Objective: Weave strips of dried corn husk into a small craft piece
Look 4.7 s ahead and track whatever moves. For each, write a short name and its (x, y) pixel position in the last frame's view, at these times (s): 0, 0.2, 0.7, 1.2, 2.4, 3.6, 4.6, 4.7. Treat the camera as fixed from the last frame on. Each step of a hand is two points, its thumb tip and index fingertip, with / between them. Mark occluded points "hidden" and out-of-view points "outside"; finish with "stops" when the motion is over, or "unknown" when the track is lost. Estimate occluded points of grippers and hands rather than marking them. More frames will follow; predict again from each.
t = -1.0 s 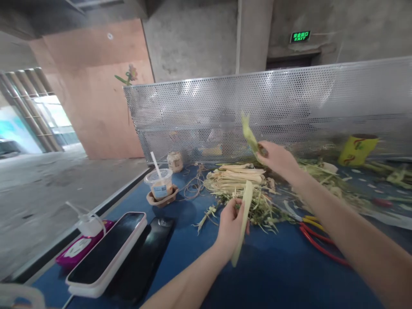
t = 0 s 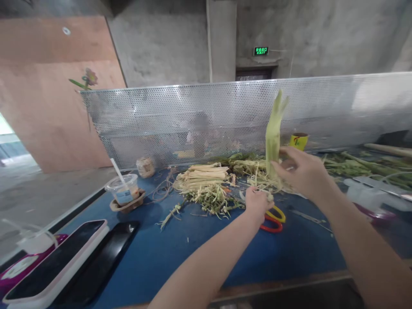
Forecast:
long narrow corn husk: (263, 196) (293, 221) (287, 222) stops
wide pale green corn husk: (274, 137) (254, 149) (211, 205) (210, 210) (210, 214) (197, 209) (192, 219) (192, 216)
left hand: (269, 193)/(260, 187) (257, 184)/(259, 185) (206, 196)/(208, 191) (204, 196)/(209, 193) (196, 194)/(196, 198) (189, 190)/(189, 190) (189, 191)/(191, 197) (188, 191)/(190, 195)
right hand: (273, 164)/(271, 156) (261, 170)/(255, 162) (214, 186)/(204, 172) (208, 197)/(205, 196) (213, 197)/(208, 188) (216, 194)/(213, 183) unknown

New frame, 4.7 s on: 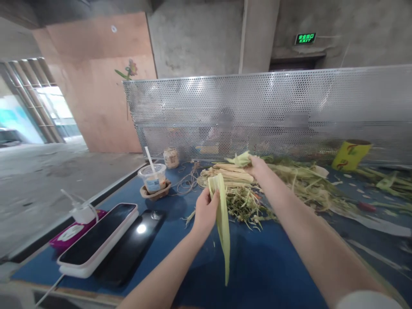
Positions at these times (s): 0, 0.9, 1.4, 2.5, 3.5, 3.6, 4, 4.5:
wide pale green corn husk: (222, 219) (239, 226) (238, 227) (271, 196) (256, 257) (258, 258) (259, 259) (263, 262)
left hand: (219, 190)/(220, 194) (226, 189)/(227, 201) (227, 192)/(226, 203) (249, 216)/(238, 218) (247, 210)/(241, 219) stops

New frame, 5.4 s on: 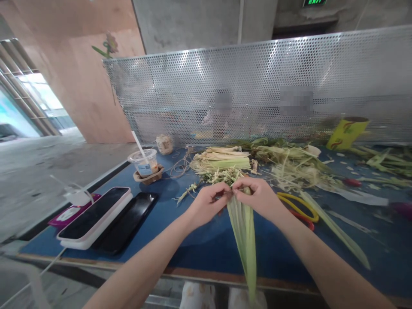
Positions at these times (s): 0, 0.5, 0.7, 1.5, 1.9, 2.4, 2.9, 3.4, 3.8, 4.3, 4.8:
wide pale green corn husk: (244, 233) (239, 228) (225, 221) (284, 162) (261, 200) (252, 232) (247, 233) (250, 232) (249, 230) (264, 182) (273, 184)
thin corn husk strip: hidden hidden hidden hidden (212, 219) (205, 232) stops
thin corn husk strip: hidden hidden hidden hidden hidden hidden hidden hidden hidden (253, 221) (229, 228)
left hand: (230, 195)/(229, 201) (233, 196)/(227, 195) (228, 190)/(223, 193) unknown
right hand: (237, 193)/(234, 195) (238, 183)/(236, 185) (234, 187)/(233, 185) (299, 153)/(299, 151) (263, 171)/(260, 165) (237, 186)/(235, 187) (237, 187)/(239, 193) (239, 187)/(237, 192) (236, 187)/(237, 188) (266, 160)/(268, 160) (285, 153)/(281, 154)

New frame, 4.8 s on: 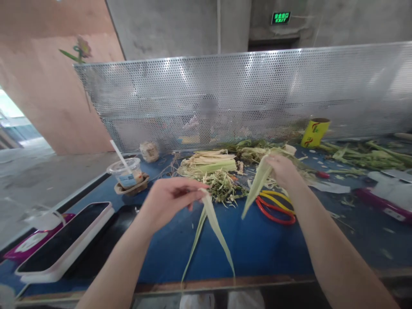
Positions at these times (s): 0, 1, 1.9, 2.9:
wide pale green corn husk: (257, 184) (225, 234) (219, 232) (227, 236)
thin corn husk strip: (219, 232) (199, 238) stops
left hand: (200, 195)/(203, 193) (216, 195)/(218, 197) (217, 191)/(217, 195) (222, 196)/(217, 202)
right hand: (265, 154)/(263, 154) (222, 191)/(220, 196) (222, 187)/(223, 193) (223, 193)/(223, 200)

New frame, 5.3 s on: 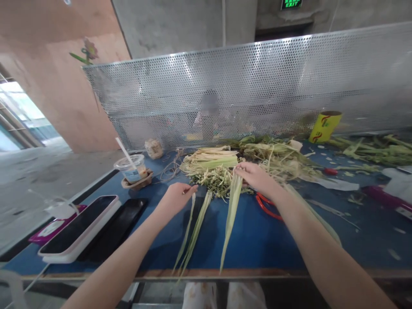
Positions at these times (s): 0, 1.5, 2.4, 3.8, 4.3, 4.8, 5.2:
wide pale green corn husk: (232, 213) (274, 147) (233, 206) (228, 234) (227, 230) (254, 164) (221, 151)
thin corn husk strip: hidden hidden hidden hidden hidden (155, 200) (200, 212)
left hand: (200, 187)/(197, 193) (208, 193)/(182, 204) (242, 174)/(233, 180) (218, 192)/(213, 205) (214, 192)/(216, 195) (106, 164)/(125, 169) (197, 175)/(195, 179)
right hand: (233, 171)/(234, 176) (296, 146)/(294, 146) (238, 171)/(244, 164) (216, 189)/(217, 193) (215, 182)/(220, 187) (268, 151)/(265, 150) (241, 141)/(240, 140)

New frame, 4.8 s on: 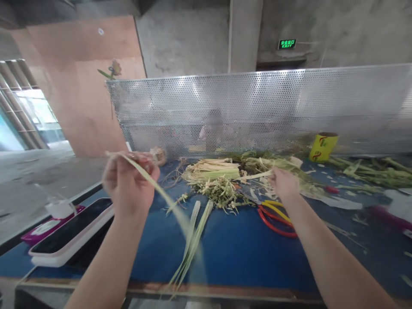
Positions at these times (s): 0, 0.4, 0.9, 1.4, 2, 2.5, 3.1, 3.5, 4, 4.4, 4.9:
wide pale green corn husk: (256, 176) (225, 161) hidden hidden hidden hidden hidden hidden hidden hidden hidden
thin corn husk strip: (197, 238) (197, 238) (197, 238) (197, 238) (192, 244) (212, 249) (209, 225) (219, 219) (234, 209) (232, 218) (233, 224)
thin corn husk strip: (201, 232) (201, 232) (201, 232) (201, 232) (196, 241) (209, 249) (208, 225) (205, 223) (236, 216) (228, 217) (229, 223)
thin corn husk strip: (191, 230) (191, 230) (191, 230) (191, 230) (183, 246) (185, 249) (189, 241) (197, 246) (222, 242) stops
thin corn husk strip: (164, 196) (202, 219) (218, 240) (217, 245) (205, 248) (221, 260) hidden hidden hidden hidden hidden
left hand: (129, 156)/(141, 164) (201, 181)/(199, 185) (214, 193)/(209, 200) (200, 201)/(195, 200) (205, 208)/(200, 211) (210, 217)/(204, 204) (206, 187)/(202, 181) (202, 178)/(203, 180) (185, 190)/(184, 192) (182, 190)/(180, 197) (181, 189)/(179, 194)
right hand: (270, 164)/(267, 163) (244, 153)/(243, 152) (209, 199)/(212, 200) (214, 200)/(214, 202) (212, 211)/(212, 208) (211, 209)/(211, 204) (202, 199)/(201, 201) (202, 198)/(206, 199) (219, 190)/(222, 193) (213, 201)/(215, 207) (211, 207)/(212, 211)

